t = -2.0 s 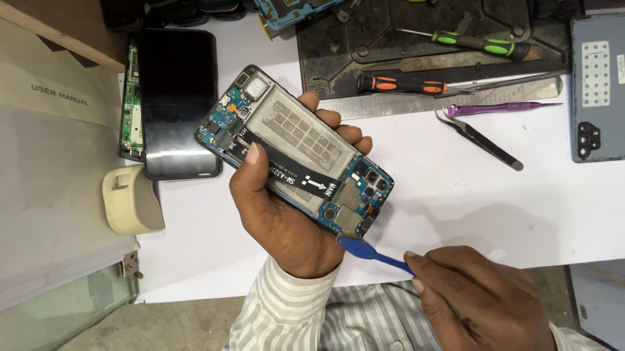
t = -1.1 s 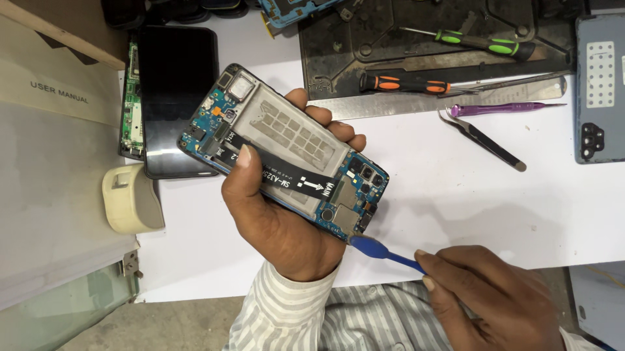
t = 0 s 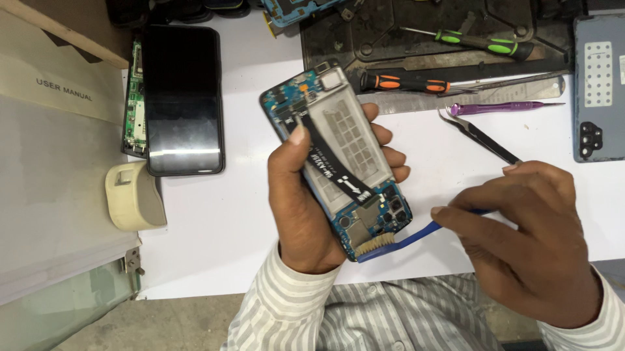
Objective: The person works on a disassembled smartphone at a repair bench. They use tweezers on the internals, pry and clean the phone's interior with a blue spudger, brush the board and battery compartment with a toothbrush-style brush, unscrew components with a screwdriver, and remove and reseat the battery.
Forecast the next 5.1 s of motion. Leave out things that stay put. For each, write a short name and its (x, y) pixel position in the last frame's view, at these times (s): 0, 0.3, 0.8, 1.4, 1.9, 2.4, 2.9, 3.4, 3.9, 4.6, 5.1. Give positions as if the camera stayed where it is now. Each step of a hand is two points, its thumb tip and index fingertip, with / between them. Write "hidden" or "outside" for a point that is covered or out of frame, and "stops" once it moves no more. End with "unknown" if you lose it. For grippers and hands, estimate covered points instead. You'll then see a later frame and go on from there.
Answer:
opened smartphone with blue circuit boards: (336, 161) (284, 159) (290, 159) (291, 153) (302, 147) (320, 145) (323, 154) (335, 178) (349, 175) (362, 170) (371, 160)
blue toothbrush: (435, 226) (530, 143) (556, 116) hidden hidden (543, 118) stops
orange and black screwdriver: (418, 85) (418, 85) (418, 85) (418, 85) (426, 55) (501, 183) (491, 226) (484, 232) (492, 234) (506, 135) (513, 124)
left hand: (292, 134)/(368, 108) (227, 142)/(310, 104) (237, 139)/(309, 104) (243, 137)/(307, 97) (265, 133)/(320, 94) (298, 132)/(333, 101) (273, 138)/(294, 122) (309, 221)/(270, 117) (327, 221)/(290, 143) (364, 210)/(366, 142) (371, 205)/(371, 132)
right hand: (473, 239)/(445, 215) (553, 159)/(550, 142) (561, 126)/(563, 114) (485, 106)/(484, 82) (457, 79)/(460, 63) (459, 180)/(469, 156) (447, 210)/(451, 189) (444, 221)/(446, 203) (449, 219)/(451, 202) (448, 145)/(449, 132) (459, 130)/(461, 117)

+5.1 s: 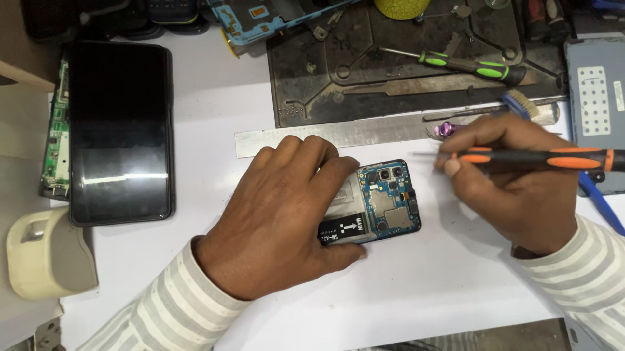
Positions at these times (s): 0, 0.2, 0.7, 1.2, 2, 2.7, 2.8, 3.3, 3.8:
orange and black screwdriver: (518, 159) (518, 168) (512, 179) (512, 181) (505, 181) (504, 180) (506, 179) (489, 183) (492, 183)
right hand: (453, 165)/(456, 150) (454, 184)/(454, 178) (449, 205)/(451, 205) (448, 211)/(446, 209) (439, 210)/(439, 207) (438, 206)/(435, 202) (437, 200)/(436, 198) (424, 202)/(419, 194) (427, 199)/(423, 191)

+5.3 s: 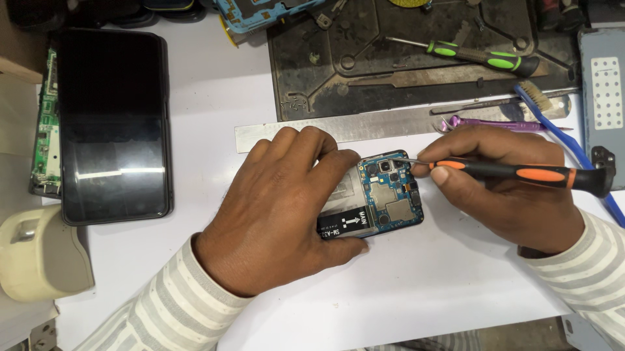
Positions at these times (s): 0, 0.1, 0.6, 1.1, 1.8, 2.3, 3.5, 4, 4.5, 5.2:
opened smartphone with blue circuit boards: (350, 197) (351, 197) (349, 197) (348, 198) (351, 197) (352, 198) (388, 257) stops
blue toothbrush: (573, 148) (573, 148) (573, 148) (573, 148) (573, 148) (573, 148) (573, 148) (573, 148) (573, 148) (498, 120)
orange and black screwdriver: (496, 171) (497, 171) (500, 168) (501, 168) (496, 169) (497, 169) (486, 166) (477, 166) (483, 163) (469, 92)
right hand: (438, 175)/(427, 161) (437, 176)/(428, 160) (439, 171)/(428, 160) (442, 171)/(431, 160) (443, 173)/(432, 162) (447, 171)/(434, 159) (450, 176)/(438, 163) (446, 180)/(437, 165) (464, 167)/(476, 143) (533, 141)/(557, 91)

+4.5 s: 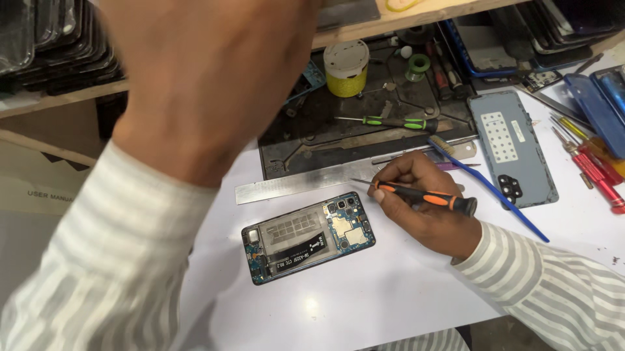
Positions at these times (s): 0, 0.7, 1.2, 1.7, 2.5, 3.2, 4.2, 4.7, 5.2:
blue toothbrush: (490, 185) (430, 163) (508, 156) (344, 243) (384, 175) (374, 220) (399, 172) (387, 183) (404, 160)
orange and black screwdriver: (413, 195) (393, 147) (391, 136) stops
black phone battery: hidden (263, 202) (261, 207) (274, 203) (283, 209) (276, 210) (287, 200) (274, 212) (269, 218)
right hand: (378, 197)/(385, 181) (417, 176)/(419, 145) (481, 170)/(488, 163) (336, 258)/(324, 246) (357, 187)/(371, 183) (362, 205)/(366, 201) (370, 173)/(383, 174) (359, 190)/(374, 186) (387, 160)/(396, 157)

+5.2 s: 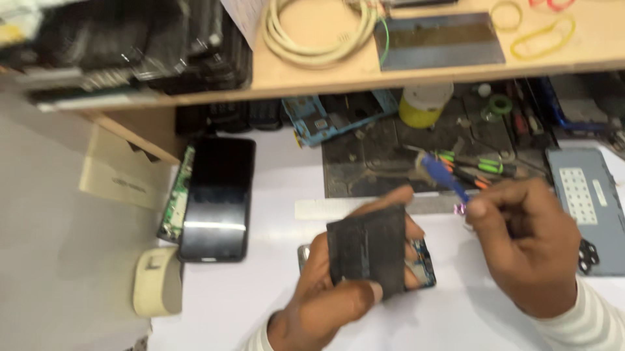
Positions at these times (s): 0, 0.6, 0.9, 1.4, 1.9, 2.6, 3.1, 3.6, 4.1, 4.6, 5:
opened smartphone with blue circuit boards: (416, 265) (416, 265) (416, 265) (416, 265) (416, 265) (416, 265) (416, 265) (416, 265) (416, 265) (416, 265) (359, 275)
blue toothbrush: (467, 200) (464, 232) (393, 274) (418, 231) (425, 223) (409, 262) (410, 259) (471, 164) (472, 173) stops
black phone battery: (367, 253) (342, 238) (342, 231) (357, 238) (356, 237) (329, 223) (339, 228) (343, 223) (367, 210) (391, 224) (430, 243)
left hand: (355, 303)/(402, 205) (329, 191)/(363, 187) (307, 185)/(371, 164) (325, 190)/(382, 165) (330, 197)/(374, 160) (298, 185)/(348, 146) (313, 189)/(363, 153) (312, 197)/(347, 170) (353, 210)/(354, 182) (387, 254)/(367, 210) (355, 300)/(351, 272)
right hand: (476, 205)/(485, 203) (452, 237)/(456, 224) (406, 283)/(410, 267) (421, 244)/(423, 233) (424, 237)/(432, 227) (419, 266)/(423, 255) (418, 260)/(423, 249) (477, 171)/(483, 166) (391, 274)/(403, 206) (415, 276)/(435, 209) (459, 286)/(473, 214)

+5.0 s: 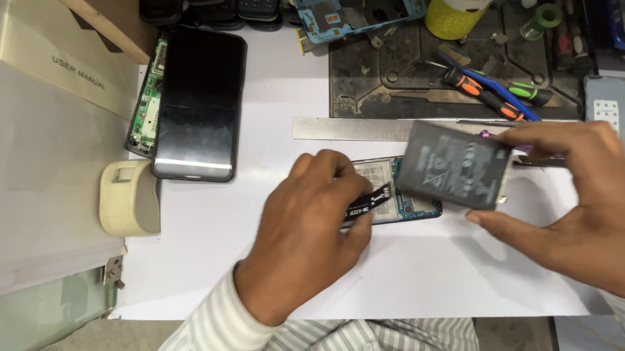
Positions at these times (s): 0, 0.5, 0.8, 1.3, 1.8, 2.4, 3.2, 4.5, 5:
opened smartphone with blue circuit boards: (376, 191) (366, 192) (363, 192) (352, 198) (351, 197) (352, 201) (363, 196) (366, 197) (370, 199)
black phone battery: (454, 166) (372, 191) (359, 191) (390, 194) (413, 188) (384, 185) (376, 199) stops
left hand: (365, 222)/(363, 191) (331, 236)/(323, 205) (328, 235)/(321, 205) (324, 240)/(319, 212) (324, 238)/(318, 212) (322, 236)/(315, 210) (321, 235)/(315, 209) (320, 247)/(312, 198) (322, 240)/(310, 171)
right hand: (479, 213)/(516, 129) (410, 234)/(403, 158) (396, 232)/(386, 160) (430, 234)/(413, 176) (448, 162)/(436, 154) (421, 225)/(402, 147) (416, 240)/(388, 163) (411, 239)/(391, 169) (413, 239)/(390, 171)

